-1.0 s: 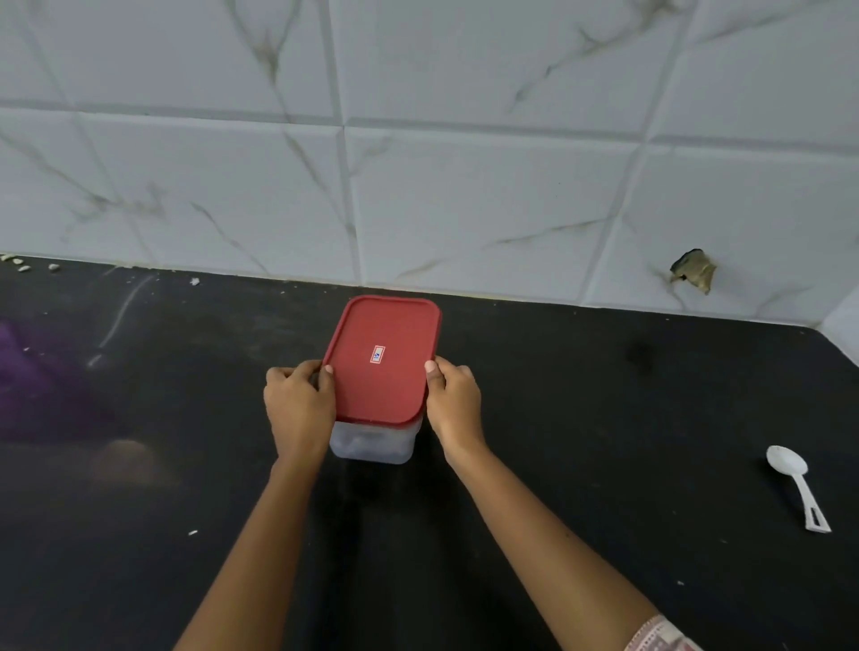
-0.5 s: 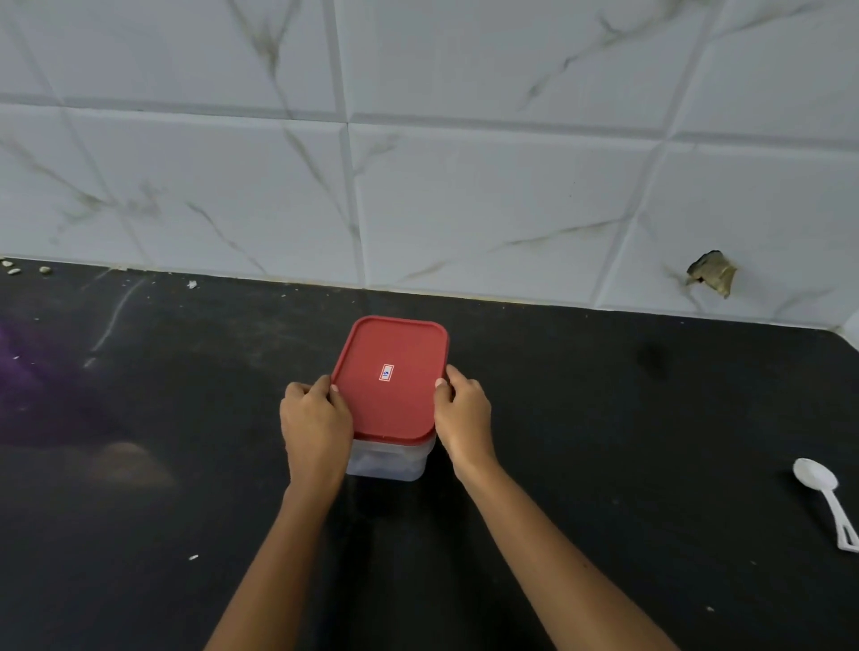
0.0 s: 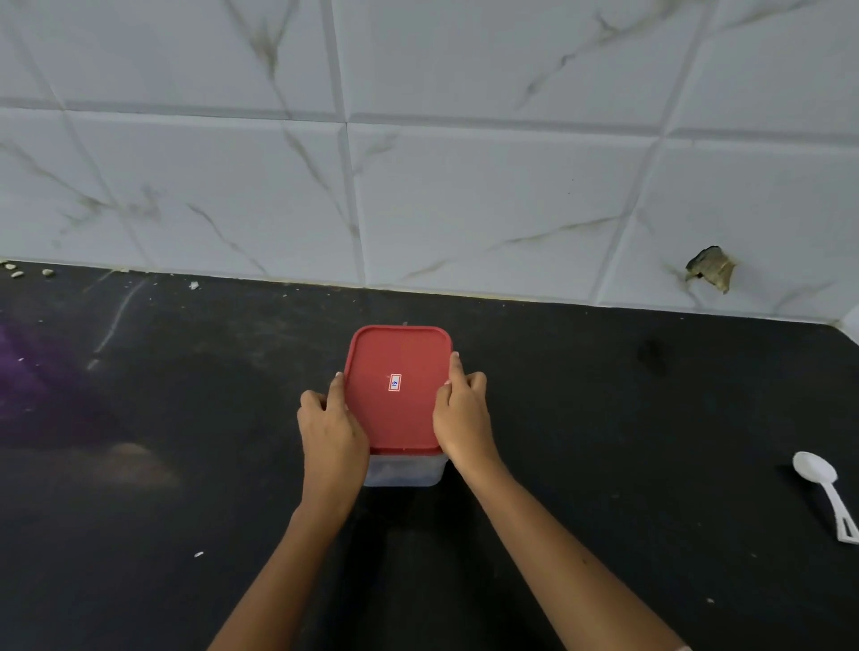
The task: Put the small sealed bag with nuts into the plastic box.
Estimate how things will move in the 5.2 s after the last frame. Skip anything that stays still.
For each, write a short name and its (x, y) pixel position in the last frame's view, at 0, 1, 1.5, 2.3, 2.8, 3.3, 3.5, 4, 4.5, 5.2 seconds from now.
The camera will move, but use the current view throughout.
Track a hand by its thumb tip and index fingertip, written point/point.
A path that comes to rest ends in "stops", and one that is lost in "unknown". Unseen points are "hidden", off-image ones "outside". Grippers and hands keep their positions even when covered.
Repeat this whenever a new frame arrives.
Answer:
clear plastic box with red lid: (397, 403) (402, 406) (397, 414) (400, 412) (399, 417) (396, 428) (382, 424) (364, 419) stops
white plastic measuring spoon: (829, 493) (829, 493) (829, 493) (829, 493) (829, 493) (829, 493) (829, 493) (829, 493) (829, 493) (814, 479)
left hand: (338, 400)/(332, 366) (395, 342)/(378, 316) (399, 345)/(377, 316) (423, 356)/(384, 322) (424, 359)/(385, 324) (415, 368)/(382, 335) (443, 366)/(417, 332) (616, 409)/(587, 365) (807, 476)/(780, 427) (786, 470)/(779, 437)
right hand: (443, 376)/(456, 343) (449, 327)/(450, 338) (454, 332)/(442, 340) (454, 336)/(439, 344) (451, 339)/(439, 346) (462, 349)/(447, 355) (473, 360)/(470, 348) (646, 402)/(645, 374) (839, 473)/(829, 441) (819, 479)/(789, 455)

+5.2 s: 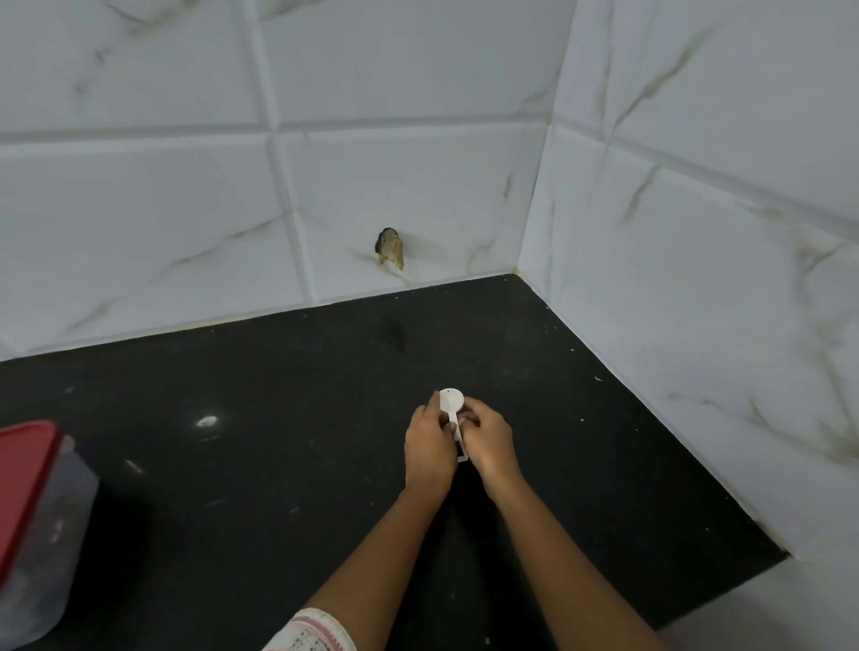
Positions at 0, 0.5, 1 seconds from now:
white plastic measuring spoon: (455, 421) (279, 454) (117, 519)
left hand: (442, 420)/(441, 390) (277, 458)/(246, 415) (123, 512)/(149, 511)
right hand: (464, 419)/(447, 404) (290, 452)/(282, 426) (141, 521)/(128, 503)

